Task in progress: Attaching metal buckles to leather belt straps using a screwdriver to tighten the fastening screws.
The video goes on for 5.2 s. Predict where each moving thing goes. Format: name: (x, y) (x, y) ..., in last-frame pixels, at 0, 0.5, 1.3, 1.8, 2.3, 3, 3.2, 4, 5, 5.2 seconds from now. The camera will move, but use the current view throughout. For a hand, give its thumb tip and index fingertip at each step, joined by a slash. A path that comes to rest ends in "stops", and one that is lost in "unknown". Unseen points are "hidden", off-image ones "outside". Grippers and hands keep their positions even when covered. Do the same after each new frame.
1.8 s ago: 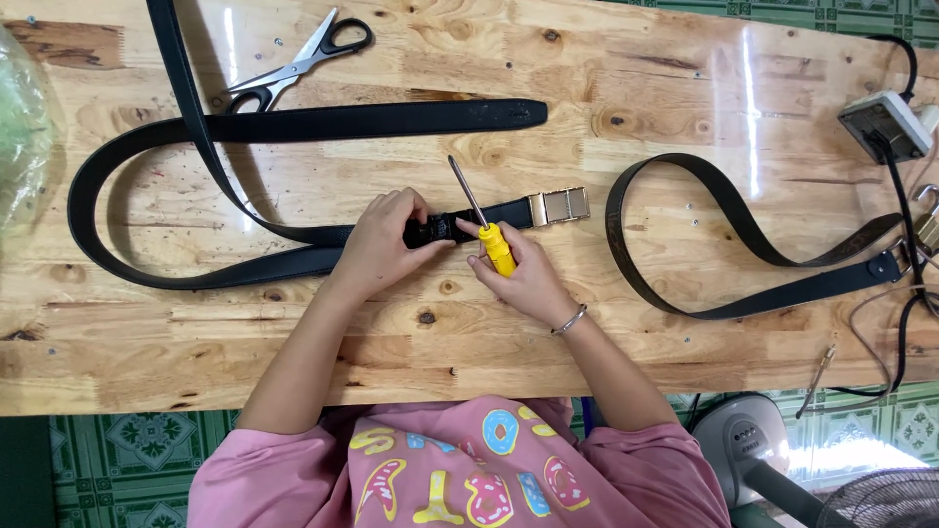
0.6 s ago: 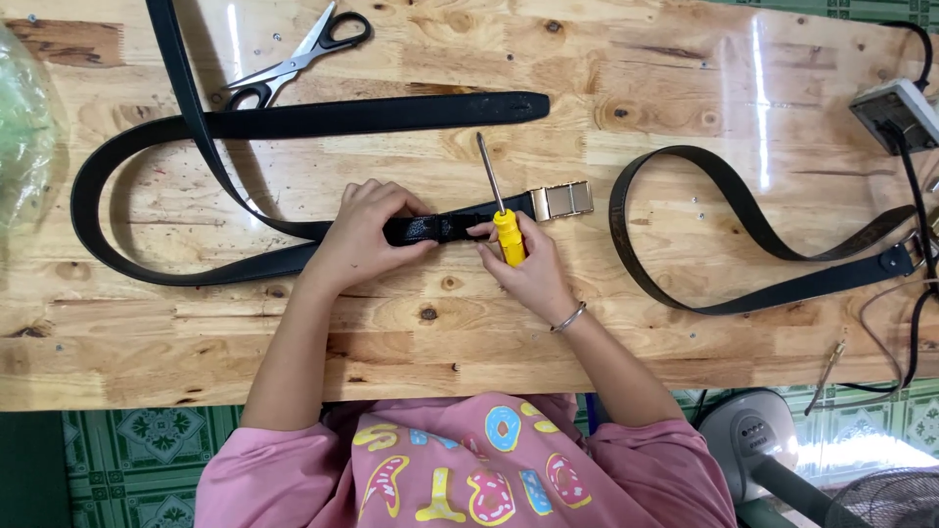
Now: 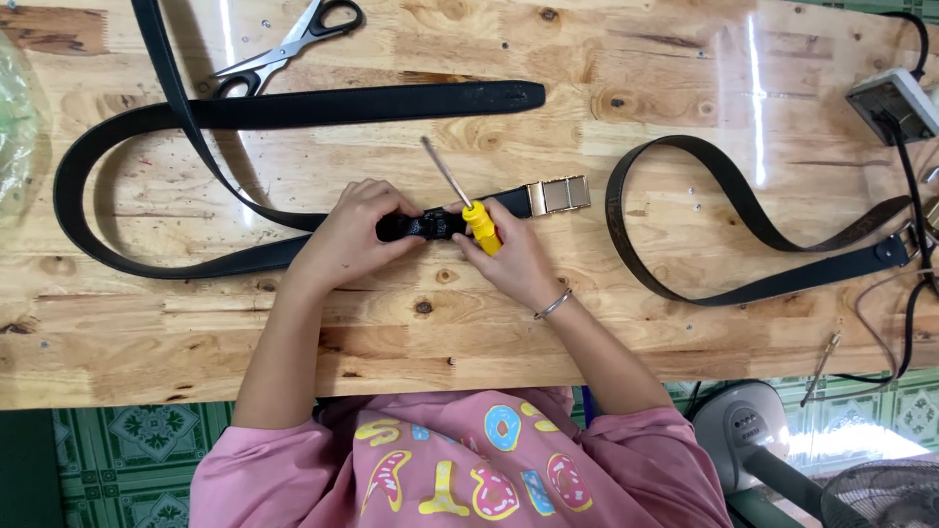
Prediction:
yellow and red screwdriver: (471, 210) (455, 222) (455, 216) (452, 214) (458, 210) (509, 190) (522, 192) (526, 191) (493, 197) (531, 201)
left hand: (418, 242)/(418, 217) (419, 245)/(419, 220) (422, 242)/(426, 215) (423, 242)/(437, 222) (435, 243)/(445, 224) (445, 248)/(450, 237) (450, 253)/(453, 244) (444, 251)/(446, 192) (422, 242)/(418, 220) (424, 239)/(423, 213)
right hand: (454, 239)/(460, 216) (446, 244)/(453, 220) (449, 244)/(456, 217) (453, 242)/(462, 215) (451, 249)/(462, 213) (483, 225)/(491, 215) (490, 221)/(500, 210) (494, 217)/(507, 205) (460, 236)/(479, 228) (494, 223)/(509, 219)

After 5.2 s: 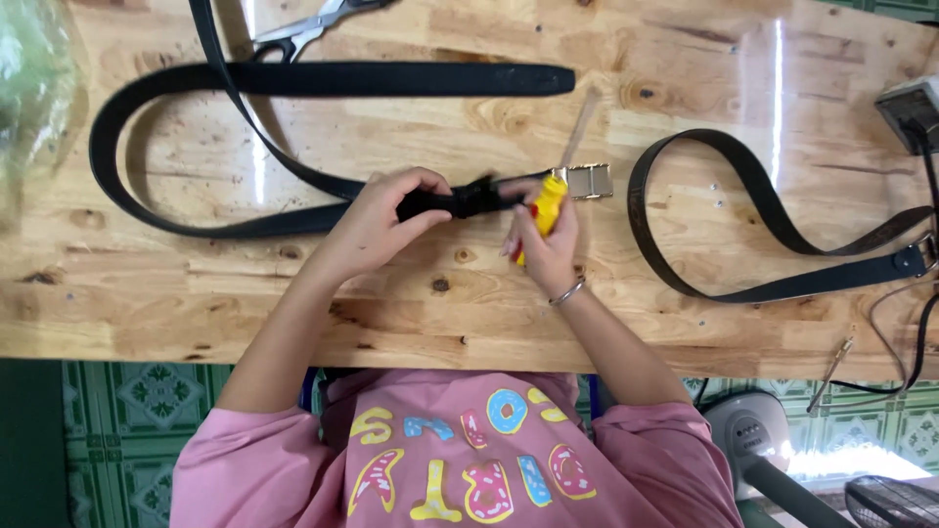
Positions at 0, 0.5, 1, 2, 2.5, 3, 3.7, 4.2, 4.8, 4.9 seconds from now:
yellow and red screwdriver: (556, 183) (583, 186) (576, 184) (630, 165) (626, 155) (591, 150) stops
black belt with black buckle: (238, 101) (284, 98) (334, 94) (328, 77) stops
left hand: (449, 213)/(449, 188) (499, 158)/(493, 129) (530, 168)/(531, 137) (563, 209)/(565, 169) (555, 209)/(562, 164) (550, 209)/(566, 168) (552, 210)/(566, 155) (555, 211)/(573, 155) (553, 212)/(567, 164) (553, 210)/(566, 161)
right hand: (518, 203)/(532, 199) (544, 203)/(558, 198) (541, 201)/(551, 194) (601, 174)/(601, 171) (596, 167)/(596, 165) (565, 172)/(569, 164) stops

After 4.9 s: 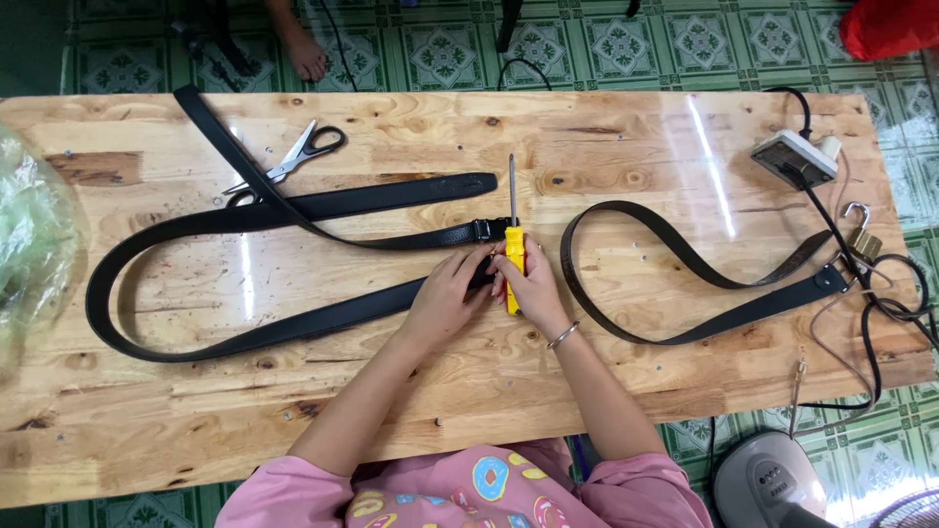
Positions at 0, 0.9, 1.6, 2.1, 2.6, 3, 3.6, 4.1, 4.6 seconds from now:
yellow and red screwdriver: (514, 233) (567, 225) (572, 217) (569, 216) (548, 210) (559, 204) (573, 235) (578, 233) (585, 215)
black belt with gold buckle: (100, 285) (94, 288) (81, 299) (83, 297) (86, 297) (91, 293) (121, 275) (107, 282) (85, 287)
left hand: (492, 288)/(492, 247) (494, 288)/(482, 255) (488, 294)/(479, 259) (493, 296)/(483, 261) (485, 283)/(470, 252) (480, 282)/(464, 249) (487, 279)/(468, 245) (479, 280)/(483, 257) (480, 289)/(486, 282)
right hand: (495, 256)/(498, 249) (562, 225)/(547, 232) (570, 224)/(551, 219) (568, 223)/(548, 220) (547, 253)/(552, 200) (591, 226)/(594, 202) (624, 217)/(610, 214) (634, 221)/(623, 214) (632, 223)/(627, 220)

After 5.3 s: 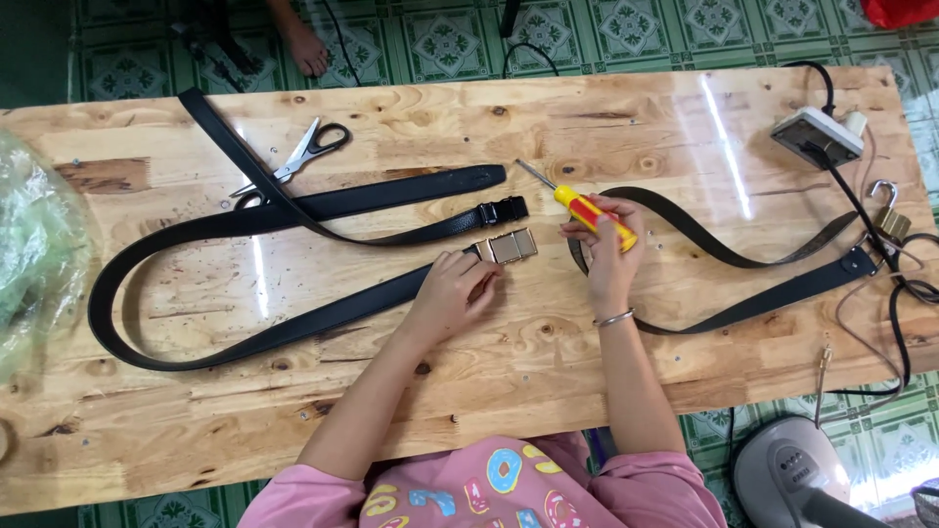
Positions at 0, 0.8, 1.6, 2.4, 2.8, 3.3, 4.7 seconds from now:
yellow and red screwdriver: (577, 204) (538, 210) (528, 210) (529, 207) (533, 204) (537, 207) (551, 187)
left hand: (494, 280)/(498, 273) (497, 283)/(497, 272) (493, 271)/(483, 241) (491, 270)/(485, 239) (489, 274)/(487, 237) (494, 272)/(490, 234) (478, 344)/(477, 304)
right hand: (602, 216)/(603, 209) (527, 246)/(525, 236) (511, 254)/(500, 243) (515, 254)/(505, 241) (519, 249)/(508, 238) (526, 246)/(521, 240) (548, 239)/(546, 198)

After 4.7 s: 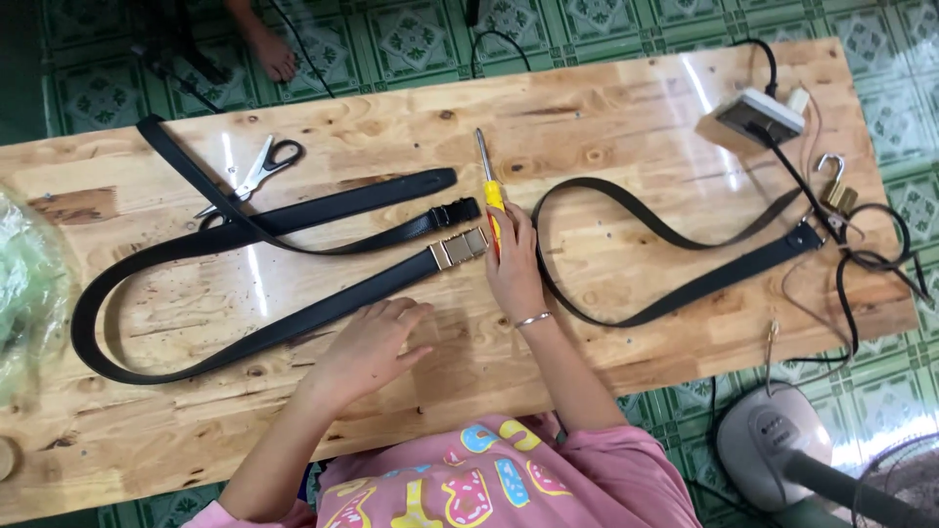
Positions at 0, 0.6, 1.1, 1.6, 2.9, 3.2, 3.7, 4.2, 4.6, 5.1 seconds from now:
left hand: (428, 348)/(430, 310) (427, 329)/(429, 303) (453, 233)/(447, 206) (445, 232)/(442, 211) (445, 237)/(448, 219) (442, 233)/(447, 216) stops
right hand: (495, 244)/(488, 206) (493, 238)/(488, 203) (493, 227)/(494, 206) (490, 228)/(488, 200) (486, 242)/(487, 207) (488, 242)/(489, 206) (488, 239)/(492, 201) (486, 239)/(491, 201) (486, 239)/(490, 200) (473, 238)/(489, 202)

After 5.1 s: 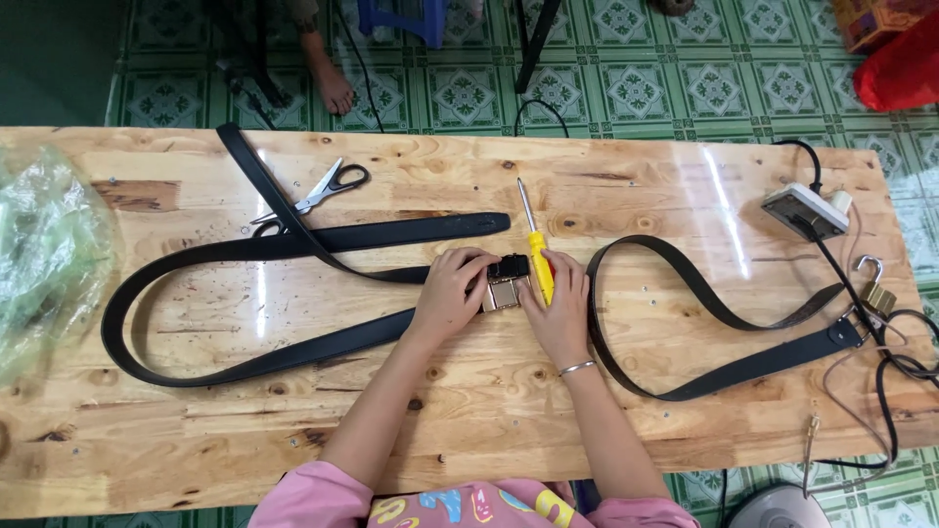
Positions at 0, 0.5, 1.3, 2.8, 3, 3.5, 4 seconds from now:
right hand: (520, 284)/(543, 251) (509, 287)/(542, 252) (525, 286)/(542, 252) (509, 287)/(545, 246) (502, 289)/(543, 246) (513, 289)/(540, 249) (530, 290)/(541, 248)

